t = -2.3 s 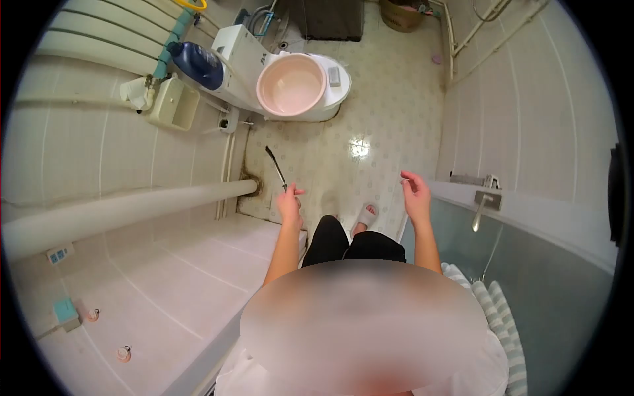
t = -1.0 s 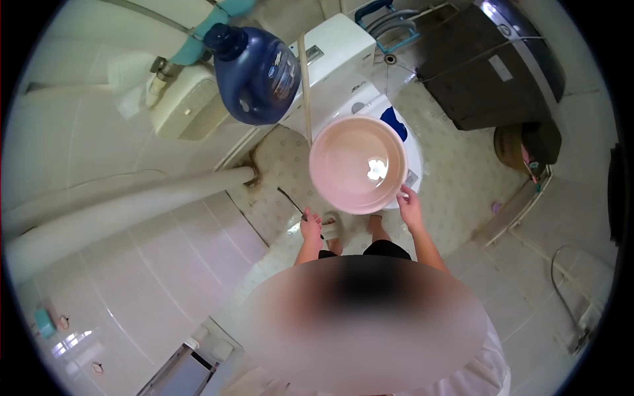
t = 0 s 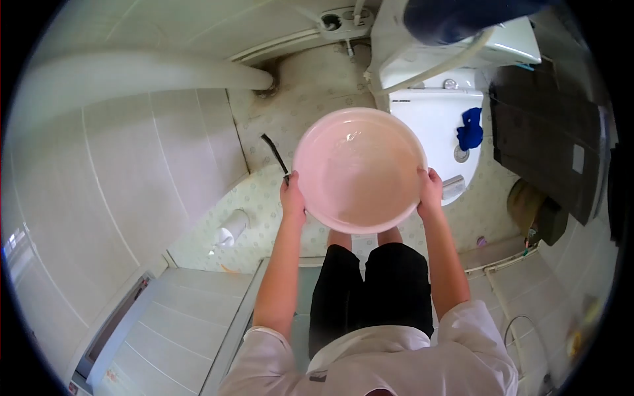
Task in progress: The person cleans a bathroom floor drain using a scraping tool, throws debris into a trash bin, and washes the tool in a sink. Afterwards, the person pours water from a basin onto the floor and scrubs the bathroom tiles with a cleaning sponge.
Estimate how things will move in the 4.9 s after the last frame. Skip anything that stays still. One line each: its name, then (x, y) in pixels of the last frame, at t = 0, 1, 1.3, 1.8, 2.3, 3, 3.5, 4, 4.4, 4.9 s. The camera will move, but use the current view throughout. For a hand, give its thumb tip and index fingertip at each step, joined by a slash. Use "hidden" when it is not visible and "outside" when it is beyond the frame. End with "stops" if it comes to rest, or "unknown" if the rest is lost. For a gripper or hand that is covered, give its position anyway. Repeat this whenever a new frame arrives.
pink plastic basin: (360, 170) (273, 132) (260, 140) (241, 164) (235, 149) (276, 124) (320, 150) (374, 197) (406, 235) (445, 243)
thin black scraping tool: (277, 158) (228, 134) (220, 149) (213, 178) (205, 162) (247, 123) (293, 142) (347, 186) (386, 223) (404, 228)
left hand: (295, 172)/(299, 173) (242, 136)/(246, 137) (236, 148)/(239, 151) (229, 174)/(231, 176) (223, 160)/(226, 163) (267, 133)/(268, 136) (310, 159)/(309, 159) (361, 203)/(354, 206) (394, 236)/(390, 237) (404, 241)/(401, 243)
right hand: (420, 167)/(416, 169) (314, 149)/(318, 144) (294, 155)/(303, 150) (276, 169)/(282, 165) (272, 155)/(277, 152) (315, 157)/(313, 152) (345, 187)/(340, 184) (379, 229)/(378, 223) (409, 257)/(412, 255) (441, 258)/(453, 258)

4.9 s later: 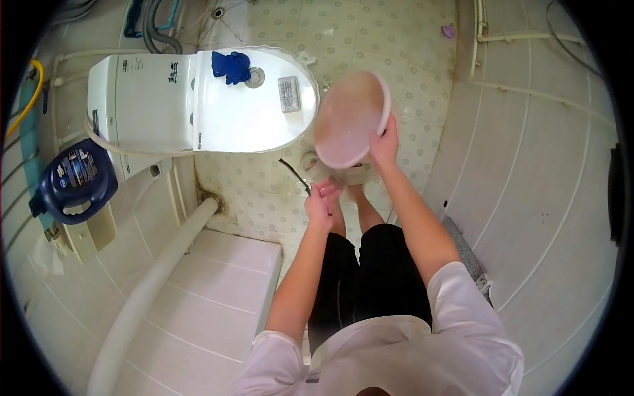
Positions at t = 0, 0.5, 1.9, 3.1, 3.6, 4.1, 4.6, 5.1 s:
pink plastic basin: (354, 120) (357, 75) (268, 113) (219, 127) stops
thin black scraping tool: (298, 177) (275, 185) (228, 181) (202, 182) (234, 116) (240, 115) stops
white rectangular scrubbing sponge: (289, 94) (289, 94) hidden (290, 88) (306, 138) (287, 182) (272, 234) (246, 247)
left hand: (312, 183)/(326, 181) (286, 192)/(301, 192) (227, 189)/(242, 180) (210, 196)/(213, 189) (238, 128)/(239, 126) (257, 181)/(252, 177) (269, 231)/(264, 227) (258, 263)/(253, 261)
right hand: (374, 131)/(386, 111) (369, 82)/(374, 55) (319, 146)/(336, 121) (280, 101)/(305, 88) (306, 139)/(306, 136) (294, 200)/(288, 171) (276, 243)/(259, 227) (253, 253)/(242, 241)

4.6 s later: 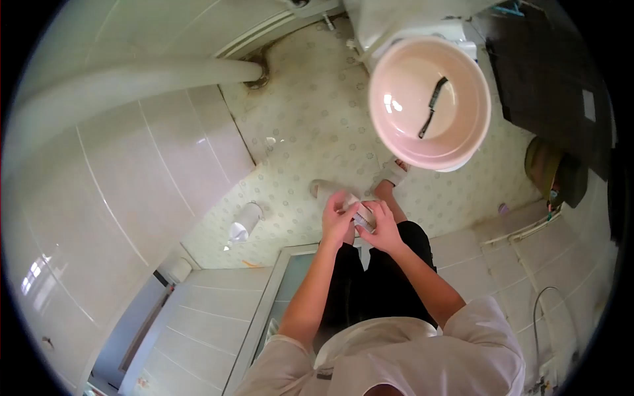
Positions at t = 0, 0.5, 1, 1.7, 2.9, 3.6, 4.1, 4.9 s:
white rectangular scrubbing sponge: (361, 214) (287, 174) (314, 71) (290, 61) (266, 54) (275, 44) (258, 57) (304, 47)
left hand: (356, 205)/(344, 191) (273, 194)/(264, 183) (277, 139)/(266, 132) (278, 121)/(265, 118) (278, 121)/(266, 118) unknown
right hand: (361, 227)/(367, 201) (287, 186)/(290, 164) (311, 76)/(313, 63) (290, 67)/(290, 55) (270, 58)/(266, 47) (276, 50)/(270, 41) (259, 62)/(254, 54) (302, 53)/(304, 42)

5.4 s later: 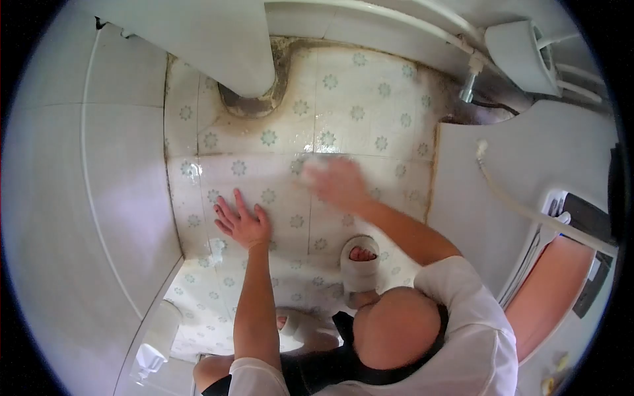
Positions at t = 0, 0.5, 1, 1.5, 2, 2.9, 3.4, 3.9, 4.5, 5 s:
white rectangular scrubbing sponge: (317, 171) (372, 196) (420, 145) (425, 128) (414, 95) (437, 88) (447, 85) (448, 89) (438, 81) (432, 76)
right hand: (316, 186)/(310, 165) (361, 207)/(365, 186) (411, 151)/(425, 134) (417, 134)/(427, 117) (408, 106)/(418, 87) (454, 95)/(474, 105) (441, 90)/(452, 81) (442, 91)/(454, 91) (433, 89)/(442, 77) (417, 81)/(424, 63)

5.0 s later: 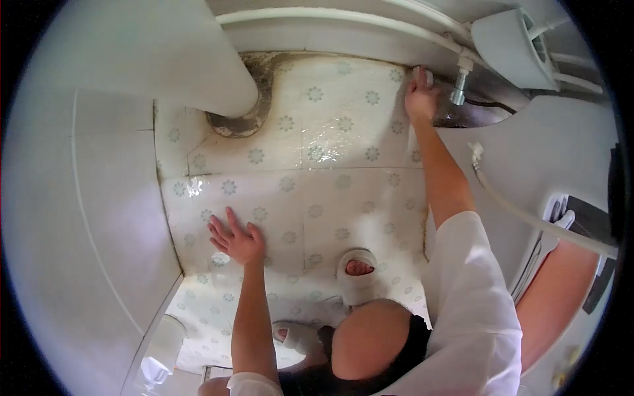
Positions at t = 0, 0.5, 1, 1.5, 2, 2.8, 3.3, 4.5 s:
white rectangular scrubbing sponge: (422, 79) (324, 83) (284, 140) (233, 212) (230, 188) (199, 141) (174, 137) (154, 102)
left hand: (249, 225)/(228, 209) (247, 226)/(227, 210) (246, 226)/(225, 211) (243, 228)/(216, 218) (242, 195)/(225, 172) (212, 146)/(196, 129) (189, 141)/(175, 123) (167, 114)/(156, 96)
right hand: (407, 85)/(412, 66) (319, 96)/(310, 79) (285, 155)/(275, 137) (242, 224)/(224, 215) (294, 130)/(304, 103) stops

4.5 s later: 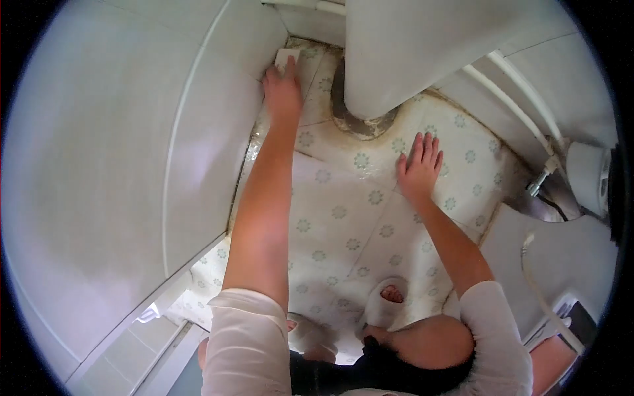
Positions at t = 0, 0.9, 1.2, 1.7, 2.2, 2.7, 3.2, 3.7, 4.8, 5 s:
white rectangular scrubbing sponge: (286, 62) (338, 150) (288, 119) (292, 116) (329, 125) (342, 132) (341, 130) (353, 136) (357, 136) (405, 168)
left hand: (294, 80)/(292, 57) (324, 168)/(342, 152) (295, 143)/(300, 121) (302, 134)/(297, 112) (335, 145)/(334, 121) (348, 153)/(347, 128) (348, 149)/(349, 126) (355, 157)/(358, 133) (363, 157)/(362, 131) (397, 183)/(406, 160)
right hand: (405, 156)/(422, 134) (406, 156)/(423, 135) (405, 156)/(422, 135) (405, 156)/(422, 136) (410, 157)/(422, 137) (413, 160)/(426, 138) (412, 159)/(426, 138) (413, 160)/(426, 139) (460, 187)/(470, 175) (459, 198)/(470, 185)

